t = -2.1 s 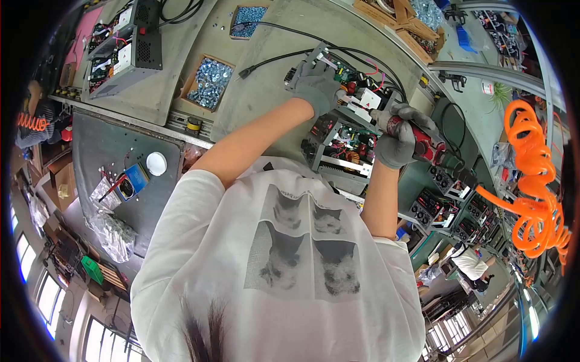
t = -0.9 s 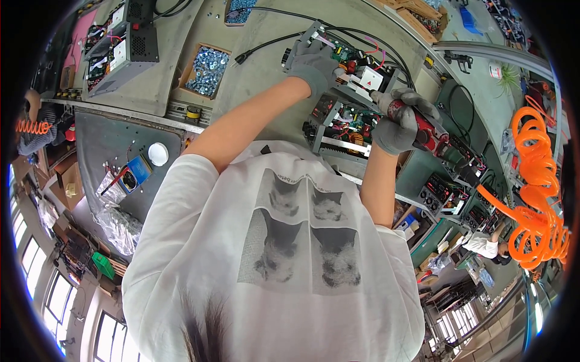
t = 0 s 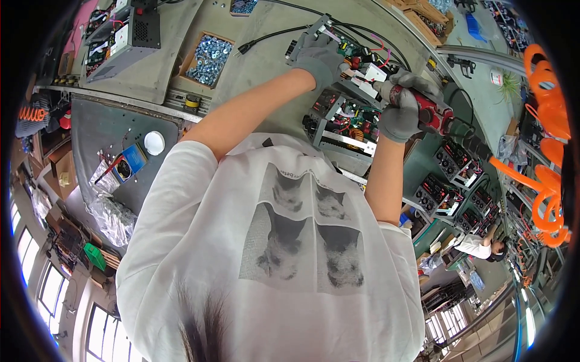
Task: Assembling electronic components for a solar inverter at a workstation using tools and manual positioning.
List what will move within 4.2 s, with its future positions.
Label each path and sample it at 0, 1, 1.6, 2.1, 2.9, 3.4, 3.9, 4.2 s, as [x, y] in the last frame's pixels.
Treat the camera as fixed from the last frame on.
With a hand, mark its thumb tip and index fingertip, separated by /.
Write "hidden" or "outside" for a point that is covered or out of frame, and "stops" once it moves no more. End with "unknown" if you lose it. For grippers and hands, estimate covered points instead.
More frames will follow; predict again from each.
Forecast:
red pneumatic screwdriver: [419, 105] [422, 83] [423, 85] [450, 127] [429, 155] [422, 186] [425, 184] [437, 144]
left hand: [343, 66]/[336, 63] [345, 66]/[337, 63] [341, 63]/[344, 54] [248, 12]/[247, 12] [275, 38]/[287, 24] [319, 105]/[319, 115] [321, 106]/[327, 112] [310, 91]/[316, 93]
right hand: [397, 89]/[417, 82] [396, 71]/[409, 58] [399, 67]/[413, 56] [428, 109]/[445, 103] [420, 139]/[427, 130] [440, 197]/[458, 179] [444, 192]/[458, 177] [446, 135]/[455, 128]

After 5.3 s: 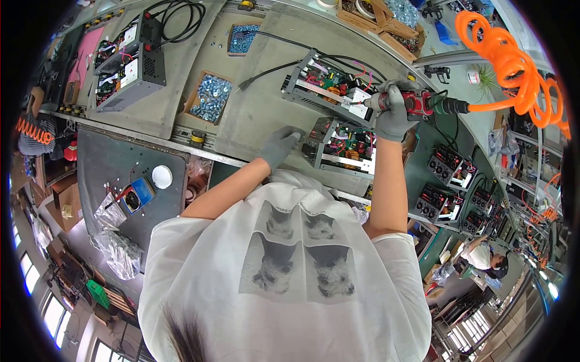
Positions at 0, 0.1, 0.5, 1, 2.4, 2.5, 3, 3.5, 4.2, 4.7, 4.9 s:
red pneumatic screwdriver: [408, 103] [408, 102] [406, 94] [405, 88] [360, 203] [360, 200] [382, 172] [378, 167] stops
left hand: [297, 134]/[302, 134] [298, 134]/[303, 134] [295, 134]/[300, 134] [289, 135]/[295, 133] [335, 191]/[344, 184] [338, 190]/[348, 181] [323, 185]/[307, 132] [319, 178]/[311, 135] [323, 174]/[314, 136] stops
right hand: [390, 90]/[404, 83] [387, 90]/[401, 83] [388, 83]/[397, 77] [383, 79]/[395, 74] [356, 220]/[353, 193] [355, 212]/[355, 186] [381, 184]/[382, 168] [381, 179]/[378, 158] [378, 177]/[373, 154] stops

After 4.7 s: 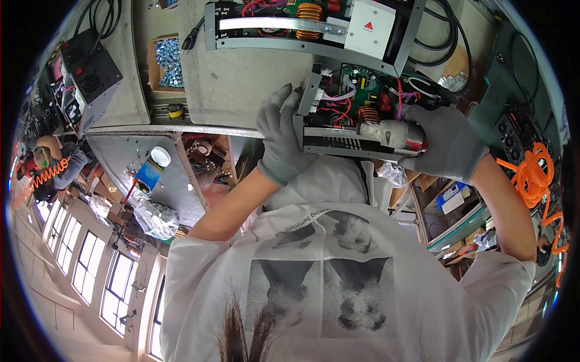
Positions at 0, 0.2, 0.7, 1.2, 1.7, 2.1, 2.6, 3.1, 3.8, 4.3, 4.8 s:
red pneumatic screwdriver: [410, 139] [412, 140] [465, 139] [401, 44] [370, 32] [370, 35] [365, 31] [412, 39] [422, 215] hidden hidden
left hand: [327, 139]/[297, 90] [324, 137]/[297, 90] [311, 138]/[307, 134] [262, 66]/[185, 12] [269, 55]/outside [271, 51]/outside [273, 49]/outside [265, 47]/[234, 19] [278, 75]/[232, 32] [268, 104]/[240, 70] [270, 112]/[254, 80]
right hand: [406, 156]/[409, 121] [409, 156]/[410, 121] [458, 168]/[458, 120] [401, 75]/[396, 16] [380, 59]/[368, 2] [373, 66]/[364, 4] [358, 62]/[360, 13] [419, 68]/[411, 15] [415, 226]/[419, 215] [401, 173]/[407, 172] [385, 151]/[390, 155]

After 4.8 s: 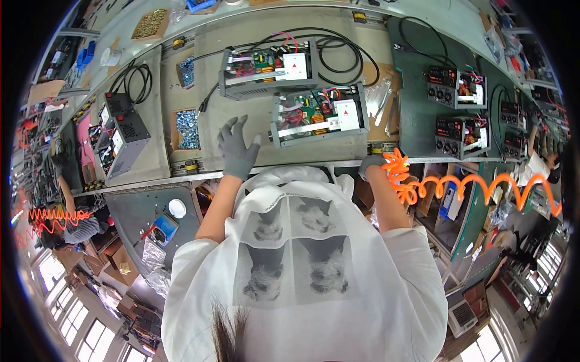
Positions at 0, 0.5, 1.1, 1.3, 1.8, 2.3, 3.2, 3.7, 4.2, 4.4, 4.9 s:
open gray inverter chassis: [319, 115] [319, 113] [319, 113] [318, 115] [314, 121] [317, 143] stops
left hand: [257, 137]/[244, 116] [316, 111]/[321, 96] [329, 89]/[332, 84] [323, 97]/[322, 92] [282, 110]/[274, 97] [287, 137]/[286, 130] [289, 141]/[288, 135] [291, 141]/[289, 134] [289, 140]/[288, 133] [289, 140]/[286, 134] [319, 120]/[319, 112]
right hand: [356, 163]/[363, 166] [333, 91]/[333, 86] [355, 100]/[359, 97] [352, 95]/[360, 88] [352, 85]/[353, 86] [344, 112]/[343, 106] [335, 117]/[332, 108] [344, 113]/[348, 109] [340, 109]/[343, 107] [342, 113]/[346, 108] [338, 116]/[339, 111]

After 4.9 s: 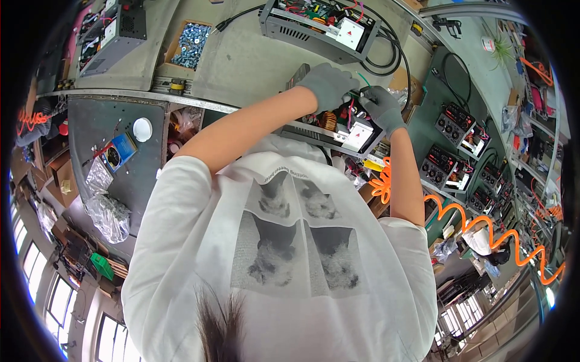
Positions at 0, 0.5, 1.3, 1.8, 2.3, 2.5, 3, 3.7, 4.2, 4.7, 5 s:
open gray inverter chassis: [333, 116] [333, 120] [333, 122] [335, 118] [340, 97] stops
left hand: [348, 96]/[350, 88] [351, 101]/[356, 98] [346, 96]/[349, 95] [338, 96]/[337, 91] [350, 86]/[352, 80] stops
right hand: [361, 100]/[363, 96] [360, 107]/[363, 104] [353, 103]/[355, 99] [368, 108]/[369, 106] [379, 104]/[383, 103] [381, 102]/[385, 102] [381, 102]/[386, 100] [381, 103]/[385, 103] [379, 109]/[385, 109] [378, 105]/[386, 107] [380, 103]/[386, 106]

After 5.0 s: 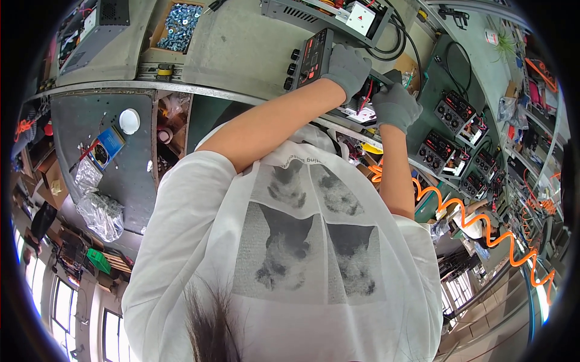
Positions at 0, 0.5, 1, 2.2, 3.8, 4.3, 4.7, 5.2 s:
open gray inverter chassis: [343, 80] [343, 80] [342, 80] [344, 80] [324, 88] stops
left hand: [357, 70]/[358, 64] [355, 70]/[357, 63] [354, 69]/[357, 62] [353, 69]/[357, 62] [342, 78]/[346, 74] [355, 77]/[363, 76] [356, 79]/[361, 77] [364, 79]/[363, 76]
right hand: [385, 90]/[390, 93] [384, 88]/[387, 89] [382, 88]/[386, 90] [384, 86]/[387, 83] [372, 87]/[375, 83] [376, 95]/[377, 90] stops

